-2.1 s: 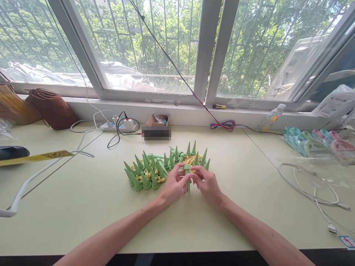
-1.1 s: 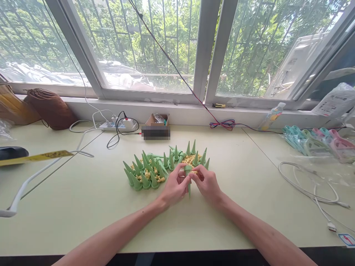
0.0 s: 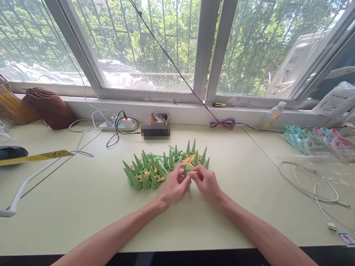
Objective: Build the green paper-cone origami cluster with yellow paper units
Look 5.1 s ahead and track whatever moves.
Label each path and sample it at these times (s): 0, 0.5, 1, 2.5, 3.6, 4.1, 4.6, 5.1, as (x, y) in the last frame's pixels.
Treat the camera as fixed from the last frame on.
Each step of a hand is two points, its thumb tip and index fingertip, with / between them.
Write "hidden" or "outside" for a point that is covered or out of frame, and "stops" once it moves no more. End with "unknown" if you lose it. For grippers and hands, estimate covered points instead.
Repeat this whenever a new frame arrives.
right hand: (191, 173)/(194, 177) (190, 173)/(193, 178) (191, 173)/(193, 178) (193, 171)/(199, 180) stops

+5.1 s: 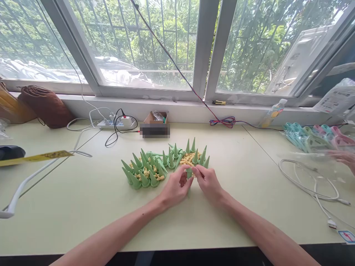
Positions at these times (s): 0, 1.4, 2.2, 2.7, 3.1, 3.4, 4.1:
left hand: (192, 178)/(193, 170) (193, 178)/(194, 172) (193, 179)/(195, 172) (191, 174)/(190, 167) stops
right hand: (194, 168)/(201, 179) (193, 169)/(201, 179) (195, 166)/(200, 178) (192, 169)/(192, 170) (192, 170)/(189, 167) (192, 170)/(190, 169) (192, 169)/(198, 179)

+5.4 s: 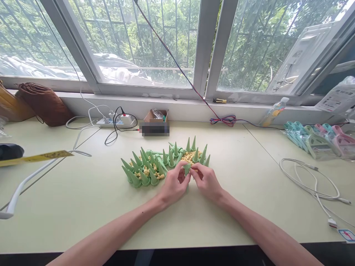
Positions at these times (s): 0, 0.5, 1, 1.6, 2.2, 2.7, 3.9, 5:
right hand: (191, 170)/(191, 174) (192, 172)/(193, 178) (192, 171)/(193, 178) (192, 168)/(194, 178) (190, 171)/(188, 169) (192, 171)/(188, 167) (191, 171)/(188, 167) (192, 172)/(191, 171)

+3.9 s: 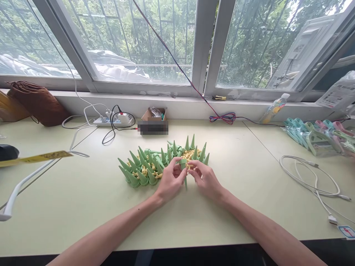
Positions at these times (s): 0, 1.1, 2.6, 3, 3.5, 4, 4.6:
left hand: (188, 169)/(185, 162) (191, 173)/(188, 162) (191, 174)/(190, 166) stops
right hand: (190, 170)/(187, 166) (191, 170)/(190, 170) (193, 167)/(194, 176) (192, 168)/(195, 177) stops

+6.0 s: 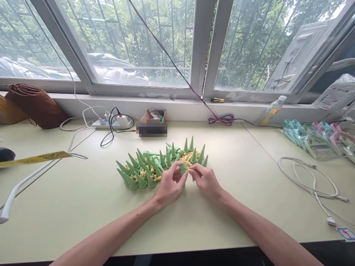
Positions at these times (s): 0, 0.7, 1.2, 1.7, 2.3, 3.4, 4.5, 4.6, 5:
right hand: (191, 170)/(191, 176) (188, 172)/(187, 169) (192, 171)/(193, 177) (192, 169)/(191, 170) (192, 170)/(186, 165) (192, 169)/(193, 180) (189, 172)/(187, 170) (189, 172)/(188, 171) (191, 169)/(199, 179)

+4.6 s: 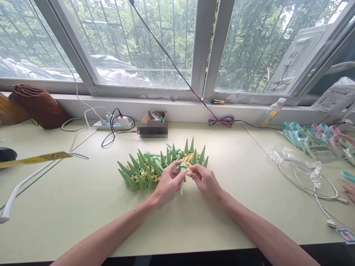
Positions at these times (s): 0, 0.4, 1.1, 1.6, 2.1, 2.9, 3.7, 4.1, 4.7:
left hand: (189, 169)/(186, 163) (191, 175)/(190, 168) (191, 178)/(190, 170) stops
right hand: (189, 173)/(189, 172) (192, 170)/(199, 180) (191, 171)/(199, 180) (191, 171)/(199, 181) (191, 172)/(198, 181) (192, 170)/(199, 180) (191, 168)/(196, 179) stops

